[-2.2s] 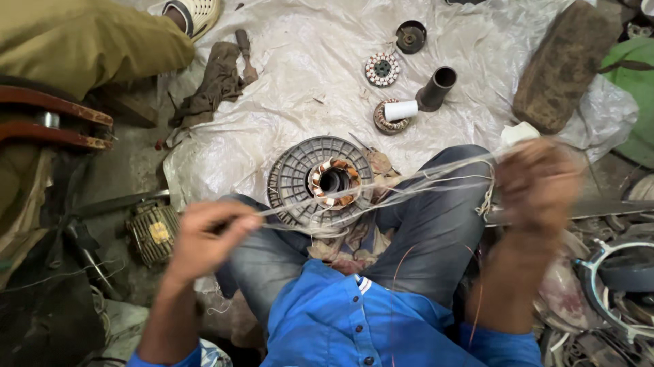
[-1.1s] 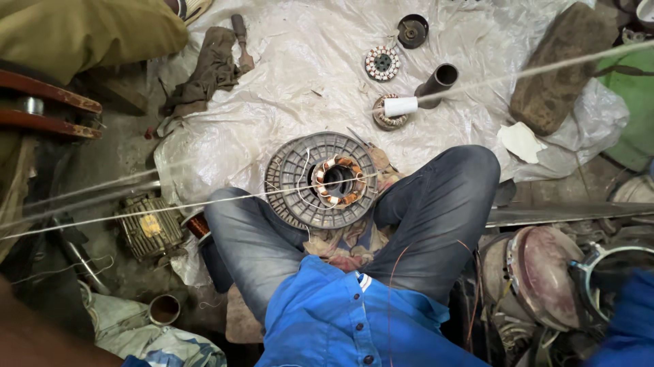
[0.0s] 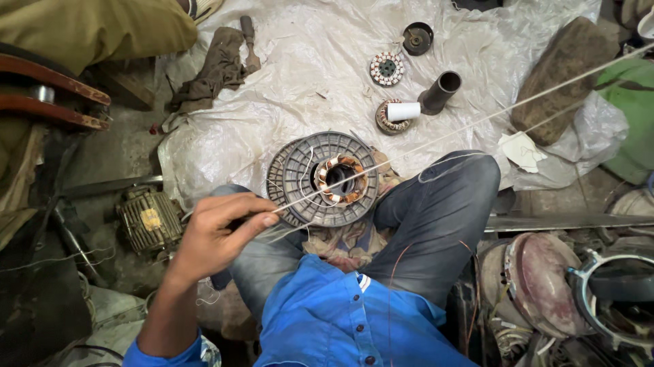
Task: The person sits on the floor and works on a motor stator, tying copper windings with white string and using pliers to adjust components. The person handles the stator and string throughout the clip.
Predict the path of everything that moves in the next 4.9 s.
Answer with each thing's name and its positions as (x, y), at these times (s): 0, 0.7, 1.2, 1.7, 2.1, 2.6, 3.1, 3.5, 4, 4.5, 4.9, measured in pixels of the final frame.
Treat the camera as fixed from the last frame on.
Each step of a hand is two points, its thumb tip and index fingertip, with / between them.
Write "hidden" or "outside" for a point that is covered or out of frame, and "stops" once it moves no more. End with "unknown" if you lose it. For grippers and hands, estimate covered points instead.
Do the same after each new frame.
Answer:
long white string: (409, 152) (394, 173) (391, 174) (380, 177) (357, 170) (436, 181) (380, 207) (436, 187) (446, 184) (456, 184) (444, 183)
short white lacing string: (304, 173) (304, 173) (304, 173) (304, 173) (304, 173) (304, 173) (304, 173) (304, 173) (304, 173) (307, 197) (306, 198)
left hand: (270, 218)/(271, 208) (217, 201)/(216, 198) (176, 189)/(176, 179) (302, 223)/(304, 207) (258, 219)/(259, 209) (359, 252)/(358, 210) (301, 238)/(306, 232) (326, 235)/(325, 229) (285, 198)/(285, 191) (314, 164)/(308, 150) (305, 164)/(300, 163)
right hand: (559, 88)/(558, 90) (433, 184)/(420, 169) (470, 102)/(476, 71) (334, 238)/(318, 215) (447, 137)/(441, 129) (386, 236)/(379, 230) (446, 187)/(443, 173) (346, 240)/(334, 223) (319, 174)/(316, 168) (396, 188)/(393, 186) (378, 197)/(376, 191)

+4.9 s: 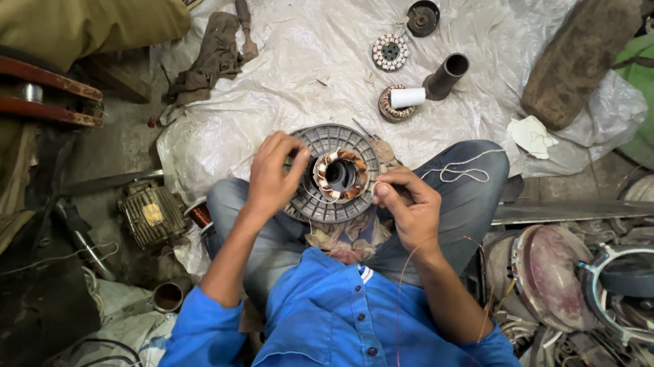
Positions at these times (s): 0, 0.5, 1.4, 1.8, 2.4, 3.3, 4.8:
long white string: (450, 173) (439, 176) (412, 187) (406, 183) (402, 184) (410, 179) (415, 181)
short white lacing string: (307, 188) (281, 200) (265, 217) (258, 219) (245, 220) (271, 217) (288, 213)
left hand: (305, 152)/(301, 150) (279, 191)/(280, 189) (288, 211)/(284, 203) (273, 215)/(268, 213) (258, 210)/(249, 208) (278, 218)/(280, 206) (295, 218)/(288, 208)
right hand: (381, 187)/(379, 181) (337, 190)/(336, 183) (291, 212)/(295, 200) (283, 219)/(284, 208) (282, 220)/(279, 208) (293, 220)/(293, 211) (306, 213)/(303, 205)

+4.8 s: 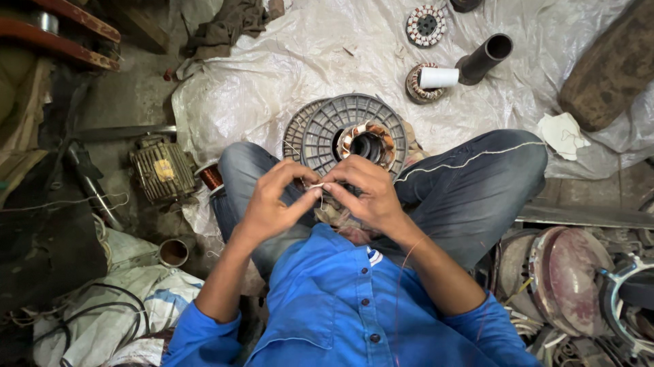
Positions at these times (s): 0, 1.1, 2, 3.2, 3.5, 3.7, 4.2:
short white lacing string: (318, 187) (319, 192) (324, 189) (321, 194) (322, 192) (318, 196) (316, 206)
left hand: (316, 194)/(311, 182) (317, 195)/(312, 186) (321, 190)/(321, 173) (317, 189)/(322, 170) (315, 190)/(316, 174) (310, 200)/(310, 196) (307, 222)/(310, 216)

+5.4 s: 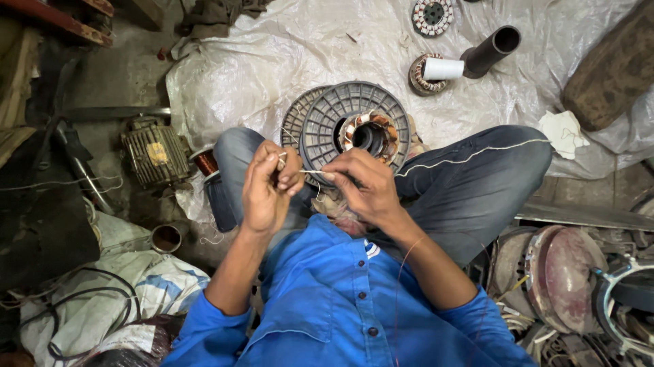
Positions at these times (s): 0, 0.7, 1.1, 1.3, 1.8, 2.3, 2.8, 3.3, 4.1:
long white string: (450, 162) (453, 162) (441, 180) (447, 176) (460, 166) (467, 167) (461, 183) (446, 207) (460, 191)
short white lacing string: (305, 171) (314, 182) (362, 197) (383, 205) (382, 190) (386, 190) (395, 181) (386, 196) (378, 189)
left hand: (273, 157)/(277, 170) (294, 176)/(294, 188) (328, 243)/(327, 237) (360, 224)/(379, 199) (383, 196)/(372, 192) (384, 195)/(372, 193) (379, 188)/(384, 184) (376, 198)/(373, 188) (387, 217)/(395, 217)
right hand: (327, 177)/(328, 171) (341, 181)/(339, 172) (359, 248)/(355, 240) (396, 253)/(393, 243) (482, 181)/(457, 199) (486, 176)/(464, 196) (484, 233)/(453, 240) (446, 257)/(428, 258) (408, 244)/(419, 209)

